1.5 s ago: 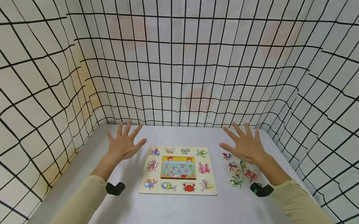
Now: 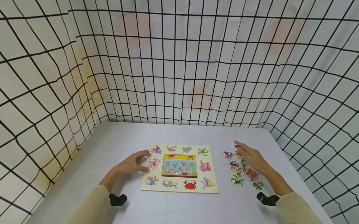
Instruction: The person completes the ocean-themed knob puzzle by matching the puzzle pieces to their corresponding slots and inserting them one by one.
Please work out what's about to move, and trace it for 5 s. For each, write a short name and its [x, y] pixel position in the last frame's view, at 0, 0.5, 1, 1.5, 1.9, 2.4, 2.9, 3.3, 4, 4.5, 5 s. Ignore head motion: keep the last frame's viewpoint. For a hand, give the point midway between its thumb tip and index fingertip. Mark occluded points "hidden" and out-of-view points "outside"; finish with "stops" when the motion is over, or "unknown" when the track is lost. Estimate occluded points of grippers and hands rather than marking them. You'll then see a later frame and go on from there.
blue and orange sea creature puzzle piece: [234, 165] [234, 165] [233, 165] [233, 164] [228, 160] [222, 158] [212, 155] [204, 156] [184, 159] [173, 163] [165, 169]
right hand: [238, 145] [234, 154] [234, 163] [234, 161] [228, 157] [223, 155] [212, 155] [204, 156] [185, 159] [174, 164] [165, 169]

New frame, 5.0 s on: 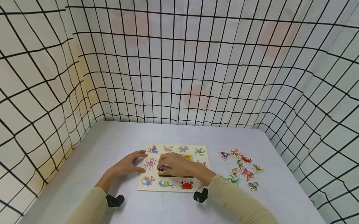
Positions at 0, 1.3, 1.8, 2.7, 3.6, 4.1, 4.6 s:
blue and orange sea creature puzzle piece: [162, 170] [150, 179] [148, 182] stops
right hand: [162, 169] [152, 178] [150, 180] [149, 182] [150, 178] [155, 173] [160, 167]

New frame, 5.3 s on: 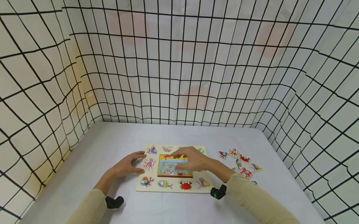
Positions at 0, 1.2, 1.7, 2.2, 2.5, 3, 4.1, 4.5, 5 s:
green turtle puzzle piece: [232, 179] [232, 179] [232, 179] [230, 180] [231, 180] [232, 172] [222, 161] [217, 158] [210, 154]
right hand: [175, 161] [220, 165] [233, 177] [232, 180] [232, 180] [233, 170] [224, 161] [218, 158] [212, 155]

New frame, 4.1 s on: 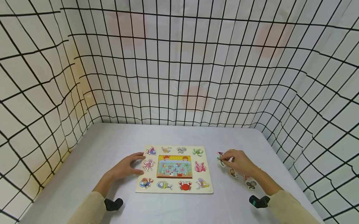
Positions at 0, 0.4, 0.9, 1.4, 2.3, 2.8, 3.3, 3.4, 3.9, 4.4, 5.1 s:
green turtle puzzle piece: [222, 161] [217, 158] [209, 154] [206, 153] [200, 152] [199, 152] stops
right hand: [223, 161] [218, 158] [211, 155] [208, 154] [203, 151] [201, 150] [201, 151] stops

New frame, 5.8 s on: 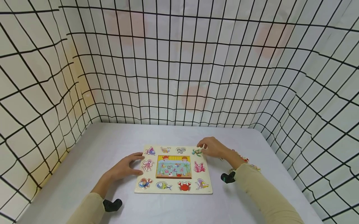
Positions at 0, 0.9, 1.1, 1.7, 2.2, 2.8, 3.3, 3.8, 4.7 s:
purple angelfish puzzle piece: hidden [221, 156] [221, 156] [221, 156] [222, 155] [221, 155] [219, 152] [215, 150] [203, 145]
right hand: [202, 148] [215, 148] [219, 148] [226, 150] [225, 155] [223, 153] [221, 152] [217, 149] [205, 145]

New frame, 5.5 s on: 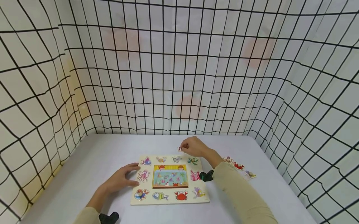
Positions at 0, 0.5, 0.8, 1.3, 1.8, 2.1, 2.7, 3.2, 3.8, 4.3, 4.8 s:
purple angelfish puzzle piece: [181, 149] [173, 150] [168, 150] [162, 149] [156, 150] [152, 151] [149, 154] [147, 156] [146, 160] stops
right hand: [184, 148] [176, 149] [172, 150] [166, 149] [159, 149] [155, 150] [153, 153] [151, 155] [149, 159] [148, 160] [147, 161]

